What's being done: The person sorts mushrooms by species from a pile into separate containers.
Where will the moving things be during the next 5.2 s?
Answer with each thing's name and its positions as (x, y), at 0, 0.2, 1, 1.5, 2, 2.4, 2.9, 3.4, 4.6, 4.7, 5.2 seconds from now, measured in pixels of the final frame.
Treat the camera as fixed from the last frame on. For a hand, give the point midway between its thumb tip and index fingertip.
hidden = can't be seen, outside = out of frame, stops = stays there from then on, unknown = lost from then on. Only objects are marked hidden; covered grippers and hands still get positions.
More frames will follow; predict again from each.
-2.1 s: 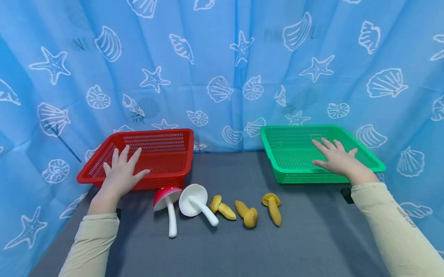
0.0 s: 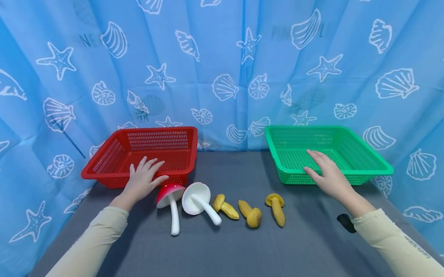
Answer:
large mushroom with white stem and underside: (201, 202) (201, 202) (201, 202) (201, 202) (201, 202) (201, 202) (198, 201) (200, 193) (191, 158) (190, 156) (179, 148)
right hand: (310, 160) (304, 161) (269, 172) (246, 185) (231, 201) (222, 210) (209, 211) (212, 199) (206, 163) (204, 161) (192, 152)

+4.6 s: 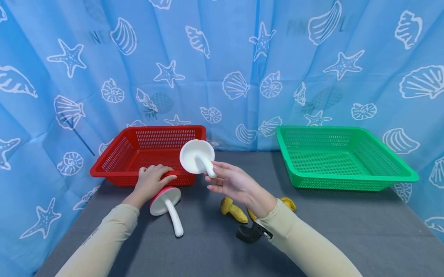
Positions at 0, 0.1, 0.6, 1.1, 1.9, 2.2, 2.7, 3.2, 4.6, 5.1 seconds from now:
large mushroom with white stem and underside: (200, 158) (199, 156) (188, 148) (181, 141) (176, 140) (176, 145) (181, 149) stops
red-capped mushroom with white stem: (169, 205) (169, 205) (169, 205) (169, 205) (169, 205) (169, 205) (169, 205) (169, 205) (178, 208) (191, 200)
right hand: (214, 165) (213, 162) (200, 153) (192, 147) (188, 146) (192, 148) (202, 164) (193, 192) (183, 213) (196, 204)

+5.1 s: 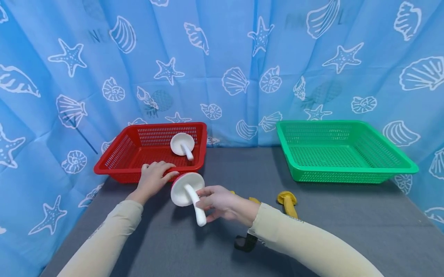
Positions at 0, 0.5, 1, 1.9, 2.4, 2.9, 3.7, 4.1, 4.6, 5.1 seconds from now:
red-capped mushroom with white stem: (192, 194) (197, 182) (196, 168) (189, 146) (181, 142) (170, 151) stops
left hand: (180, 171) (180, 170) (180, 171) (181, 171) (181, 171) (181, 170) (181, 171) (189, 176) (206, 188) (227, 202)
right hand: (198, 199) (203, 187) (201, 173) (194, 149) (188, 144) (187, 143) (219, 149) (243, 152) (271, 154) (299, 154)

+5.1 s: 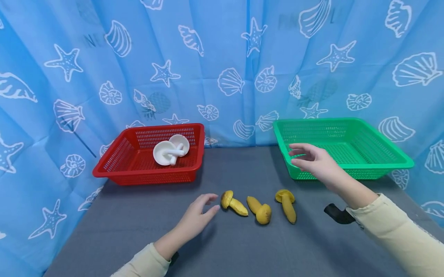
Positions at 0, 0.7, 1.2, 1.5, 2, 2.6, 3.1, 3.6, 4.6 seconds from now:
small yellow mushroom with dark cap: (234, 204) (234, 204) (234, 204) (230, 199) (227, 192) (233, 184) (249, 168) (272, 154) (289, 147)
left hand: (224, 202) (237, 210) (235, 210) (233, 202) (231, 200) (237, 193) (254, 178) (277, 163) (292, 153)
right hand: (294, 152) (320, 161) (320, 166) stops

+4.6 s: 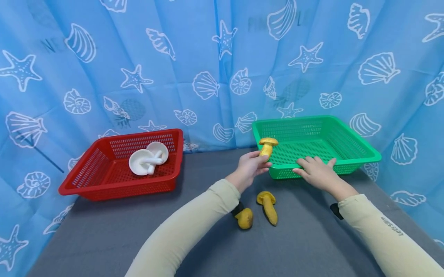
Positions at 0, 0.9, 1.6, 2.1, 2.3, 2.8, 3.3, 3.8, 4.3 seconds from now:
small yellow mushroom with dark cap: (267, 148) (298, 157) stops
small yellow mushroom with rounded cap: (243, 217) (243, 217) (243, 217) (243, 217) (241, 214) (242, 212) (243, 199) (247, 181) (254, 167)
left hand: (270, 154) (254, 162) (245, 192) (241, 204) (242, 208) (241, 214) (242, 204) (248, 188) (256, 176)

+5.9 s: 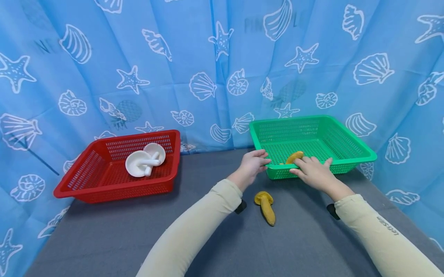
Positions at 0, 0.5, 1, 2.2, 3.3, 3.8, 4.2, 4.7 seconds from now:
small yellow mushroom with flat cap: (266, 206) (266, 206) (266, 206) (266, 206) (262, 201) (258, 187) (256, 178) (256, 163)
left hand: (271, 155) (262, 166) (258, 185) (266, 207) (267, 202) (262, 187) (260, 179) (260, 164)

